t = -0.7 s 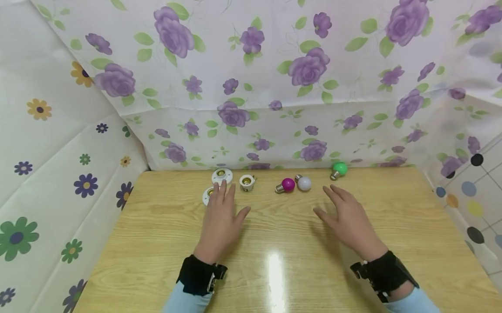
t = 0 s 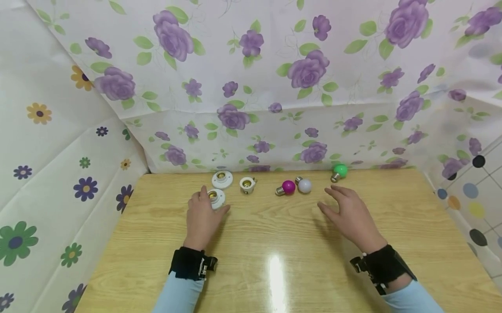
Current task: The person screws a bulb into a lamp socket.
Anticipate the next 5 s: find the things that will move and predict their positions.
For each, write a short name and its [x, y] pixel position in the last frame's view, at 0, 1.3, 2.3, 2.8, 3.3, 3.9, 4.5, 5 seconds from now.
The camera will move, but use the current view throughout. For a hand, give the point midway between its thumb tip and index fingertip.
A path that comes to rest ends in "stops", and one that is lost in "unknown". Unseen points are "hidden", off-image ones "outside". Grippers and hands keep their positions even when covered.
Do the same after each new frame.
white round lamp socket: [215, 198] [215, 197] [229, 196] [246, 194] [258, 197] [261, 202] stops
left hand: [215, 195] [216, 200] [227, 197] [244, 194] [255, 198] [258, 200] [260, 203] [261, 204]
right hand: [318, 197] [315, 201] [317, 199] [318, 190] [308, 185] [299, 184] [296, 183] [301, 185]

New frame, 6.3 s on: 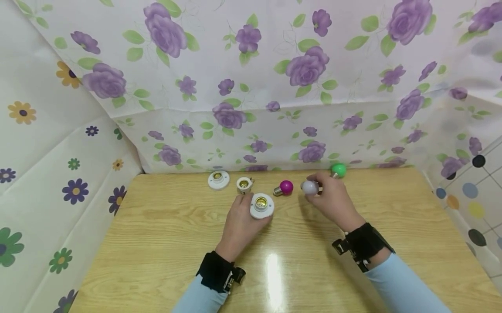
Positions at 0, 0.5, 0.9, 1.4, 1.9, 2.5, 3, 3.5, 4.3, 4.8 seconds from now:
white round lamp socket: [262, 206] [265, 205] [267, 206] [269, 206] [268, 208] [270, 211] stops
white light bulb: [310, 187] [306, 188] [297, 189] [285, 194] [278, 199] [277, 202] [278, 201] stops
left hand: [259, 205] [261, 204] [265, 205] [268, 206] [269, 208] [273, 210] [276, 208] stops
right hand: [303, 187] [299, 187] [290, 188] [279, 193] [272, 199] [270, 202] [272, 200] stops

